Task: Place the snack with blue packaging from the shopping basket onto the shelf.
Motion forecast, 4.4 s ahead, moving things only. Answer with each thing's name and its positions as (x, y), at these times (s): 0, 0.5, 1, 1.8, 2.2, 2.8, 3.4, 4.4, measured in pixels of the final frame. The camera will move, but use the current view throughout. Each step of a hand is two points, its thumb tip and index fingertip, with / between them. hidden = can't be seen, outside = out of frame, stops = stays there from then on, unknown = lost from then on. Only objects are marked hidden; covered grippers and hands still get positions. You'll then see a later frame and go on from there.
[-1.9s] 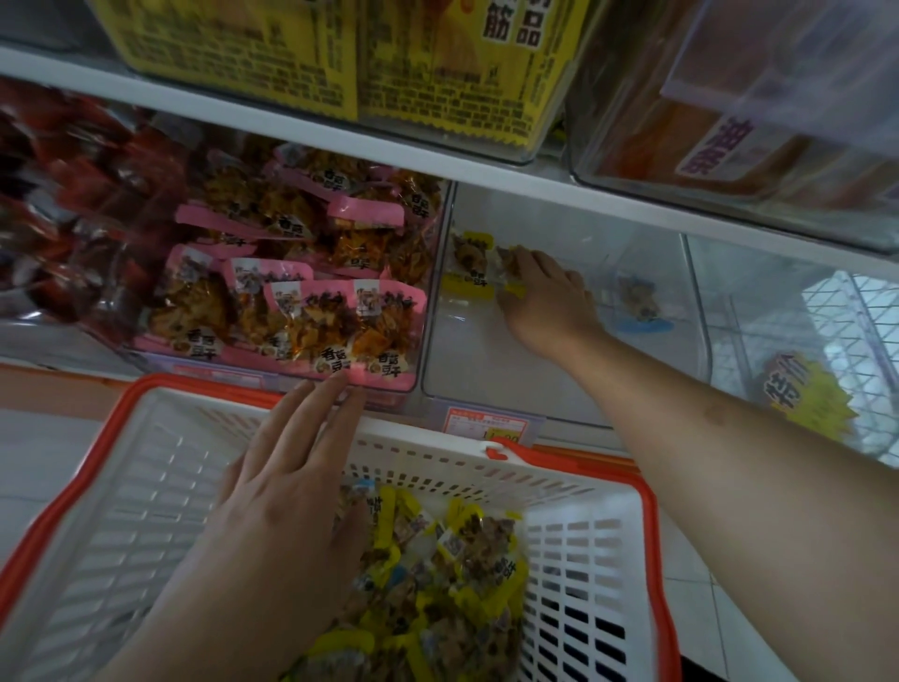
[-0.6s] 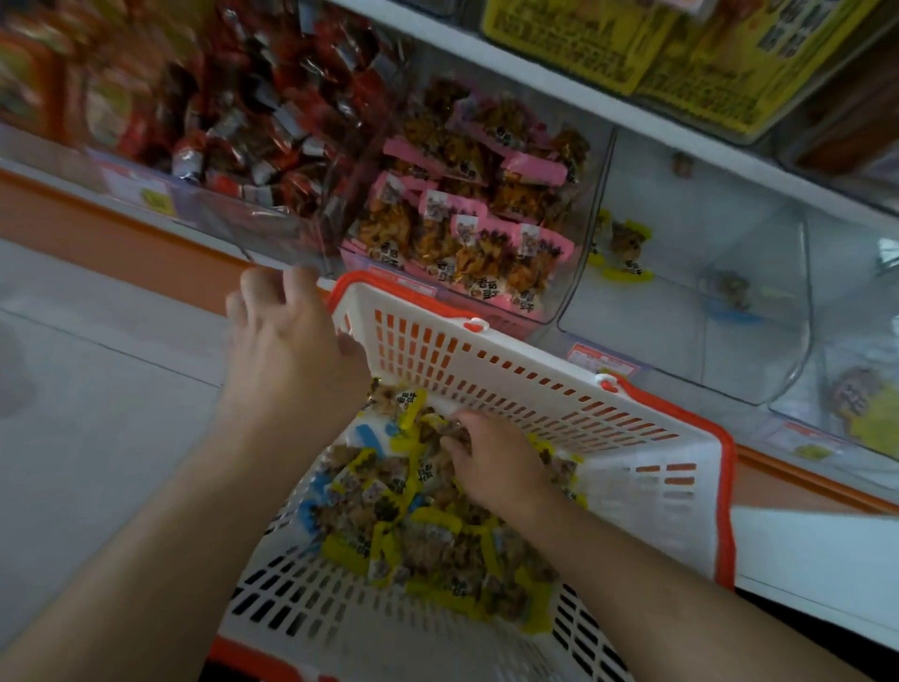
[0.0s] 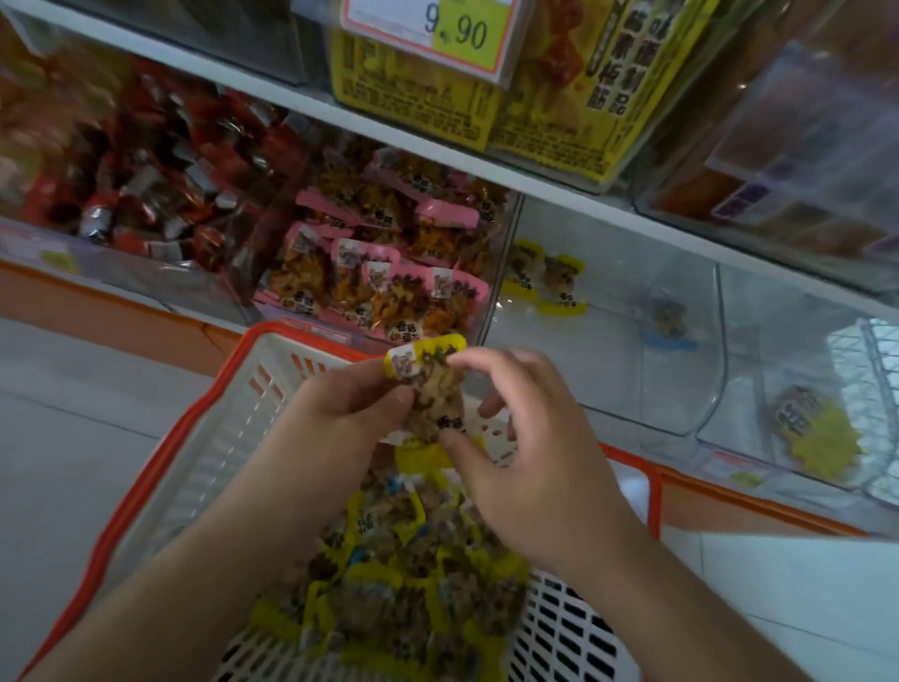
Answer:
yellow snack packet: (431, 398) (586, 324) (602, 290) (596, 295) stops
yellow snack packet: hidden hidden hidden hidden hidden (454, 482) (446, 412) (498, 423)
left hand: (407, 387)/(440, 375) (430, 418)/(442, 322) (422, 456)/(428, 373) (366, 379)/(382, 330) (235, 443)/(230, 397) (321, 383)/(331, 367) (421, 394)/(422, 413) (505, 459)/(538, 409)
right hand: (434, 428)/(444, 353) (575, 327)/(590, 291) (608, 290)/(601, 275) (583, 396)/(556, 390) (451, 532)/(414, 466) (442, 525)/(440, 450) (459, 417)/(456, 387) (563, 395)/(565, 371)

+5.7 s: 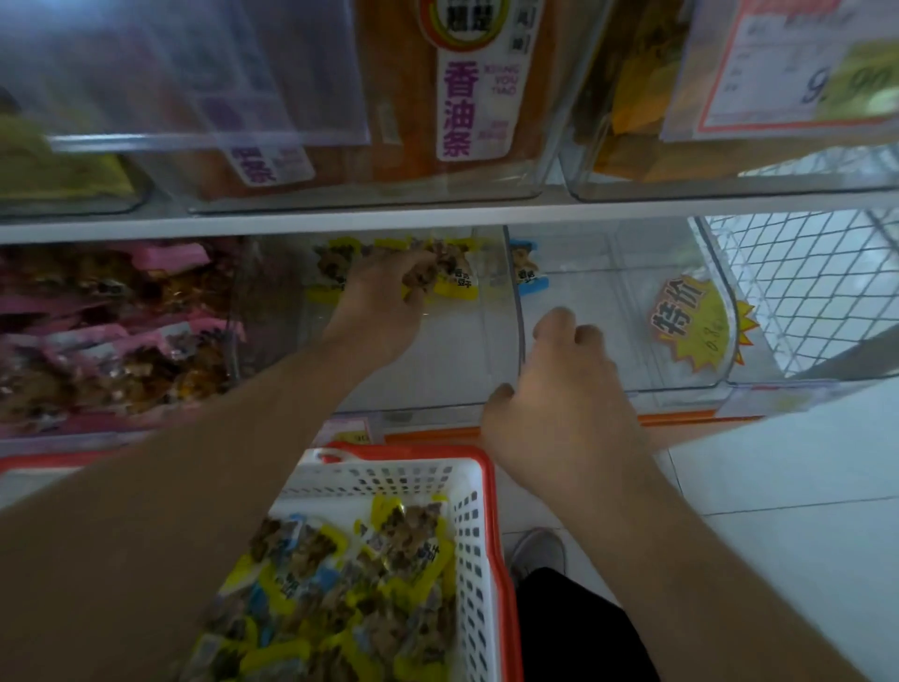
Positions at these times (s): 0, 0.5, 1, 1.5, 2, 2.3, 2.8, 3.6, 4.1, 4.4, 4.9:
yellow snack packet: hidden (359, 558) (362, 555) (194, 551) (176, 515) (351, 362) (338, 319) (301, 346) stops
yellow snack packet: hidden hidden hidden hidden hidden hidden hidden hidden (193, 567) (130, 561) (100, 484)
left hand: (417, 283)/(433, 256) (41, 587)/(53, 520) outside (100, 552)/(117, 562) (46, 475)/(120, 463) (128, 530)/(122, 426) (169, 531)/(157, 445) outside outside outside (30, 501)/(16, 455)
right hand: (497, 389)/(528, 342) (365, 576)/(361, 568) (357, 601)/(353, 559) (113, 654)/(79, 496) (165, 514)/(124, 431) (343, 355)/(351, 334) (336, 326)/(331, 295) (239, 620)/(226, 569) (203, 577)/(187, 564) (83, 591)/(71, 598) (61, 533)/(51, 468)

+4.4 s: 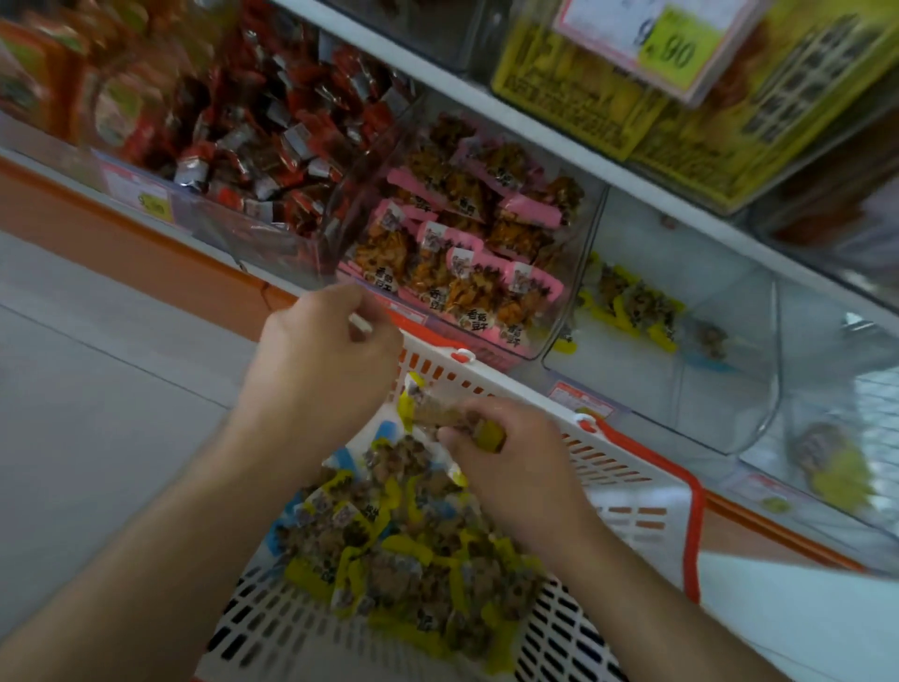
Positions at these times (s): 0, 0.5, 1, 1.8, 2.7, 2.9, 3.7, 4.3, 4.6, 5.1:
yellow snack packet: (444, 418) (513, 356) (630, 336) (602, 327) stops
yellow snack packet: hidden hidden hidden hidden (388, 461) (385, 468) (420, 460) (511, 417) (541, 414) (636, 349)
left hand: (381, 317)/(393, 333) (483, 348)/(480, 310) (527, 380)/(546, 299) (490, 401)/(495, 323) (307, 400)/(324, 345) (311, 387)/(319, 350) (350, 362)/(317, 329) (526, 369)/(519, 392) (550, 363)/(544, 392) (502, 377)/(524, 382)
right hand: (441, 424)/(434, 424) (544, 389)/(541, 339) (626, 345)/(645, 307) (624, 335)/(609, 290) (392, 484)/(400, 431) (399, 484)/(387, 445) (391, 481)/(420, 451) (510, 456)/(512, 376) (558, 453)/(565, 313) (627, 387)/(653, 318)

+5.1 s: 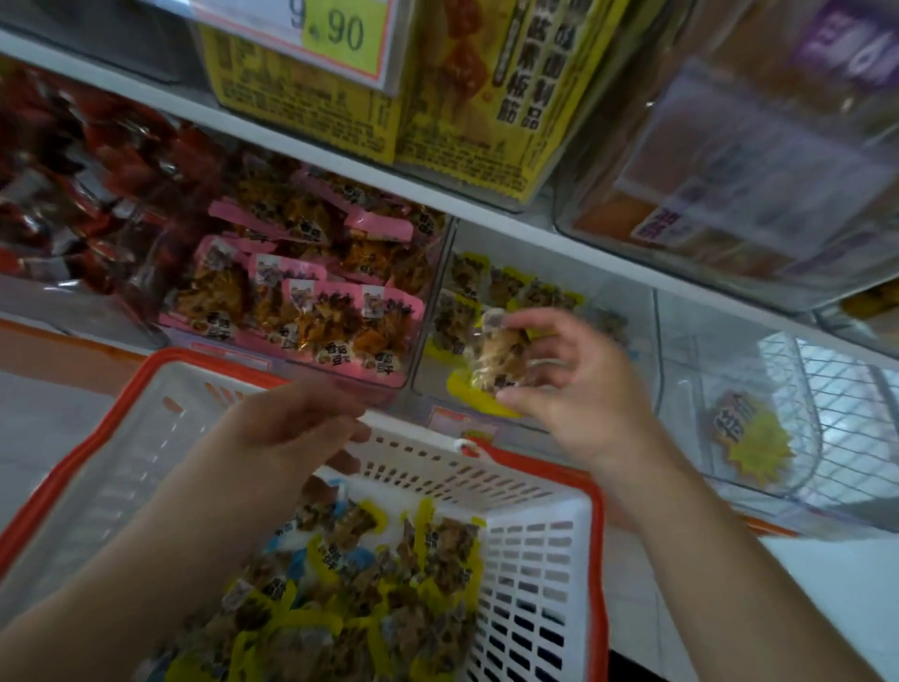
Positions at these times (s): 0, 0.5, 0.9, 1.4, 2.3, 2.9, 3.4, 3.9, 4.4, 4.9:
yellow snack packet: (494, 361) (523, 339) stops
yellow snack packet: hidden hidden hidden hidden (331, 509) (392, 441) (534, 346) (555, 357) (564, 356) (564, 356)
left hand: (339, 420)/(363, 422) (323, 430)/(353, 428) (316, 423)/(358, 422) (161, 441)/(148, 362) (244, 424)/(243, 408) (374, 481)/(380, 379) (559, 364)/(556, 329) (572, 368)/(569, 329) (567, 366)/(585, 358) (158, 503)/(127, 387)
right hand: (492, 403)/(499, 327) (533, 353)/(516, 312) (538, 358)/(534, 310) (293, 572)/(276, 537) (312, 471)/(308, 461) (392, 436)/(403, 404) (643, 443)/(667, 421) (643, 452)/(661, 431) (635, 435)/(659, 411) (443, 571)/(464, 506)

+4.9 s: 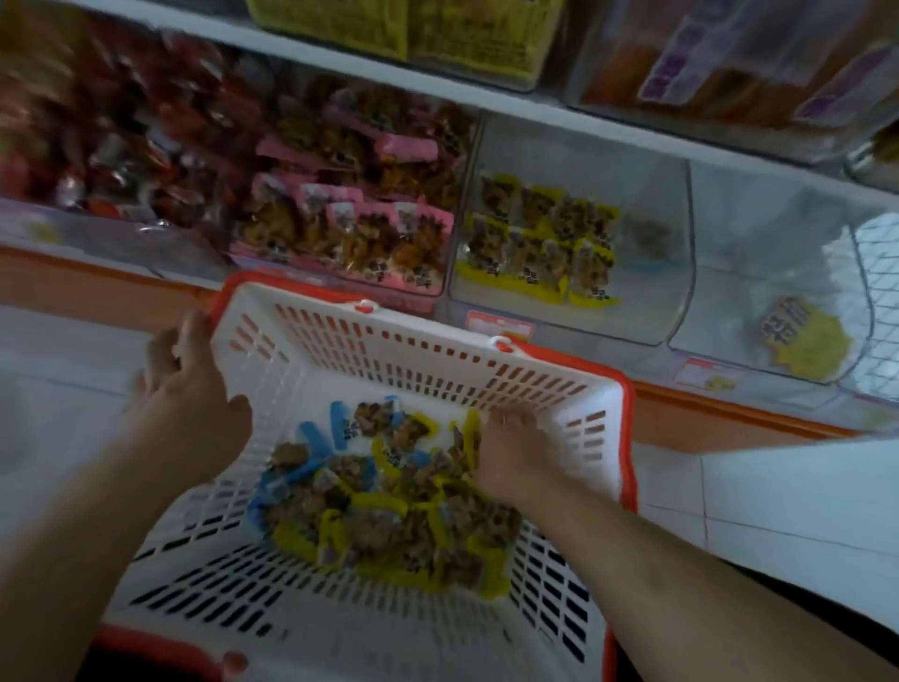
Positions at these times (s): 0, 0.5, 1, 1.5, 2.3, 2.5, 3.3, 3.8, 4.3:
yellow snack packet: (471, 443) (447, 437) (406, 333) (424, 330) (482, 292) (481, 288) (475, 292) stops
yellow snack packet: hidden hidden hidden hidden hidden hidden hidden (366, 375) (479, 278)
left hand: (240, 405)/(204, 315) (257, 354)/(233, 299) (371, 344)/(380, 331) (449, 363)/(436, 359) (391, 362)/(405, 359) (373, 339)/(392, 334) (239, 364)/(216, 327) (344, 298)/(338, 308) (411, 316)/(410, 260)
right hand: (483, 472)/(500, 420) (454, 449)/(455, 450) (398, 367)/(404, 288) (421, 318)/(439, 290) (481, 287)/(475, 270) (501, 278)/(485, 253) (395, 447)/(403, 416) (361, 353)/(384, 323) (488, 291)/(495, 264)

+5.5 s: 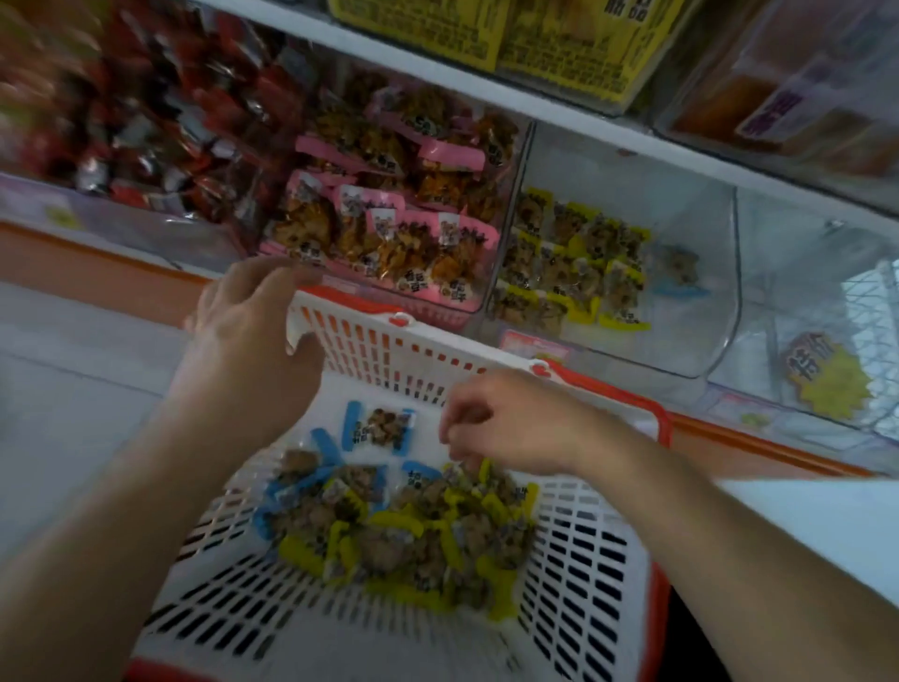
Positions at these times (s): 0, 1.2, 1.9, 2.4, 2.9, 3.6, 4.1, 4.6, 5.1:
yellow snack packet: hidden (447, 374) (590, 333) (591, 325) (578, 328) (578, 328) (578, 328) (578, 328) hidden
yellow snack packet: hidden hidden (534, 462) (534, 462) (507, 458) (474, 453) (463, 400) (495, 374) (662, 319)
left hand: (307, 336)/(307, 271) (434, 385)/(433, 336) (449, 388)/(447, 297) (440, 372)/(458, 307) (299, 353)/(285, 266) (325, 335)/(331, 290) (443, 388)/(447, 372) (470, 382)/(478, 327) (662, 312)/(660, 284)
right hand: (458, 428)/(450, 439) (441, 361)/(474, 331) (568, 330)/(595, 305) (610, 324)/(612, 314) (499, 485)/(489, 463) (449, 456)/(469, 439) (472, 402)/(466, 353) (482, 385)/(503, 355) (722, 357)/(744, 341)

